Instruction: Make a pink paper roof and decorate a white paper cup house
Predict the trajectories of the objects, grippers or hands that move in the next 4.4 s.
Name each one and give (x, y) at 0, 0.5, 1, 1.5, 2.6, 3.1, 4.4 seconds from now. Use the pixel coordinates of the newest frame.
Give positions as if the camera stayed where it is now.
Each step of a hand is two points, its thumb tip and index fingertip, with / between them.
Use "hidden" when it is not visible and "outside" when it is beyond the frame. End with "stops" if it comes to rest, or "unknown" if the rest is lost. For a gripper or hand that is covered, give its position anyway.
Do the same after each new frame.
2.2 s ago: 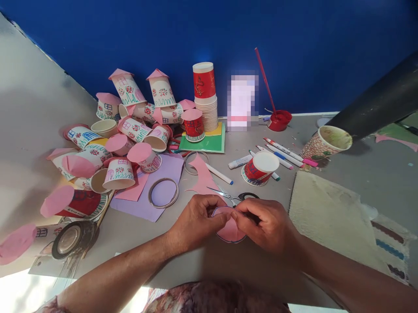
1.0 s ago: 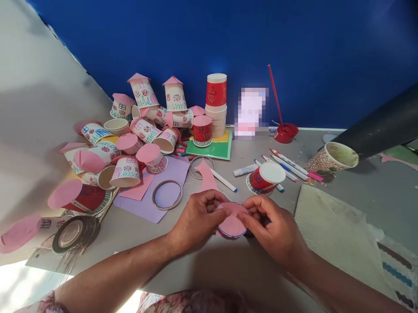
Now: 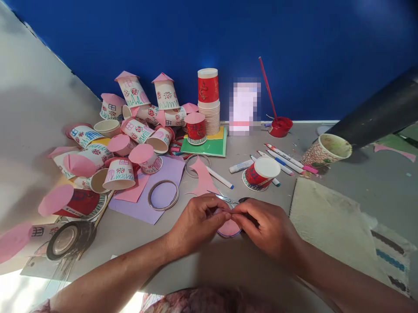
pink paper circle (cone roof): (229, 225) (230, 222) (231, 215) (233, 213) (232, 216) (230, 223) (231, 226)
left hand: (230, 214)/(234, 217) (232, 206)/(233, 210) (232, 205)/(226, 204) (230, 203)/(227, 206) (226, 205)/(227, 208) (227, 206)/(229, 210) (227, 214)/(221, 226)
right hand: (234, 212)/(233, 217) (236, 210)/(239, 218) (238, 205)/(246, 219) (240, 202)/(247, 216) (239, 203)/(247, 220) (235, 210)/(237, 219) (240, 206)/(242, 220)

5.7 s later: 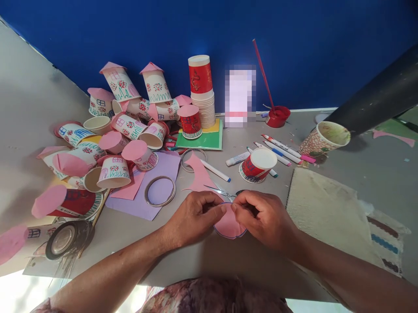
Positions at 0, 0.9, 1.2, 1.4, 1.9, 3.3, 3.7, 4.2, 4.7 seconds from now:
pink paper circle (cone roof): (229, 223) (231, 213) (232, 210) (233, 216) (225, 213) (224, 200) (210, 184) (199, 185) (203, 193)
white glue tube: (237, 159) (237, 159) (237, 159) (237, 159) (237, 159) (237, 159) (231, 165) (222, 171) (223, 182)
left hand: (226, 208)/(224, 220) (219, 210)/(227, 210) (216, 211)/(224, 215) (220, 213)/(219, 218) (217, 201)/(220, 193) (212, 194)/(216, 198) (197, 182)/(201, 184) (193, 178)/(190, 182) (204, 183)/(196, 182)
right hand: (237, 206)/(239, 215) (235, 214)/(234, 208) (243, 199)/(236, 201) (241, 204)/(234, 203) (235, 203)/(237, 211) (242, 143)/(241, 149) (227, 162)/(232, 157) (224, 170)/(220, 165) (218, 179)/(219, 177)

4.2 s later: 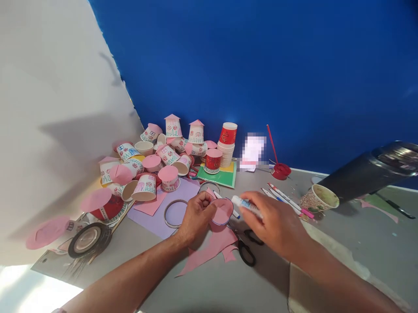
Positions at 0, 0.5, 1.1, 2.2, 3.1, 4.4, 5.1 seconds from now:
pink paper circle (cone roof): (221, 212) (224, 220) (223, 222) (222, 227) (221, 221) (224, 218) (220, 212)
white glue tube: (244, 204) (241, 215) (234, 219) (231, 221) (243, 216) (243, 214) (244, 212)
left hand: (217, 205)/(214, 208) (227, 212)/(219, 209) (223, 220)/(229, 206) (228, 219)/(223, 199) (229, 206)/(225, 209) (231, 211)/(222, 204) (222, 207)/(207, 194)
right hand: (246, 204)/(242, 199) (237, 212)/(237, 210) (231, 215)/(234, 218) (228, 218)/(233, 225) (237, 212)/(237, 213) (238, 209)/(237, 217) (236, 208)/(235, 211)

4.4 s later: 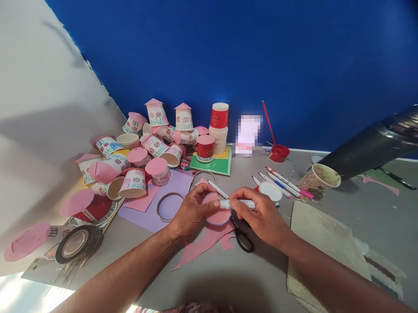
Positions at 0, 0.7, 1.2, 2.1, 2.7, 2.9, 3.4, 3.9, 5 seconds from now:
pink paper circle (cone roof): (217, 210) (213, 204) (211, 200) (224, 192) (222, 195) stops
white glue tube: (237, 204) (238, 202) (235, 204) (230, 209) (231, 211) (230, 214) (229, 215) (233, 215) (235, 215)
left hand: (223, 202)/(214, 195) (215, 198)/(198, 186) (215, 199)/(203, 187) (216, 197)/(210, 183) (218, 196)/(208, 182) (215, 195)/(205, 181) (217, 199)/(210, 186) (214, 195)/(206, 183) (215, 196)/(209, 185)
right hand: (231, 200)/(231, 207) (229, 199)/(229, 201) (229, 203)/(228, 200) (225, 207)/(225, 205) stops

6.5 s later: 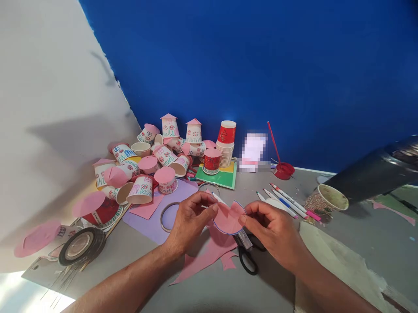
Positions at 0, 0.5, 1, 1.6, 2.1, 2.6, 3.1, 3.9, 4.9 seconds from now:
pink paper circle (cone roof): (228, 217) (223, 221) (226, 218) (227, 223) (226, 234) (227, 238) (229, 242) (224, 226) (231, 219)
left hand: (219, 207)/(216, 207) (216, 209)/(211, 216) (219, 205)/(213, 212) (218, 211)/(218, 217) (222, 217)/(229, 212) (224, 220)/(221, 228) (228, 226)/(224, 234) (223, 220)/(226, 222) (217, 198)/(229, 221)
right hand: (240, 213)/(245, 224) (235, 217)/(241, 229) (238, 213)/(241, 224) (237, 217)/(237, 224) (236, 224)/(235, 230) (232, 224)/(234, 231) (236, 226)/(237, 234) (233, 222)/(241, 236) (251, 215)/(240, 214)

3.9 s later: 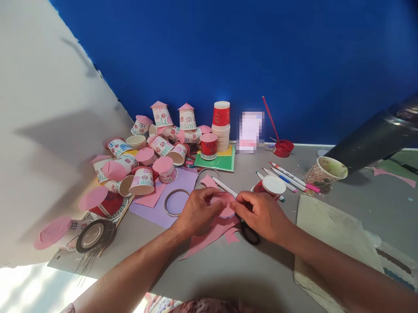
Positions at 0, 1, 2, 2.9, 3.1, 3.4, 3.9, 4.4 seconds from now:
pink paper circle (cone roof): (223, 206) (229, 198) (227, 197) (220, 201) (209, 203) (201, 198) (205, 204) (212, 205)
white glue tube: (243, 212) (243, 212) (243, 212) (243, 212) (243, 212) (243, 212) (243, 204) (220, 206)
left hand: (222, 201)/(225, 202) (213, 181)/(227, 200) (232, 203)/(234, 204) (208, 178)/(231, 193) (205, 176)/(221, 188) (200, 181)/(211, 185) (200, 181)/(217, 190) (203, 186)/(222, 194)
right hand: (232, 202)/(240, 214) (248, 193)/(238, 194) (234, 192)/(237, 203) (232, 210)/(231, 205) (249, 184)/(248, 192) (249, 205)/(258, 214) (244, 210)/(249, 213) (221, 212)/(222, 202)

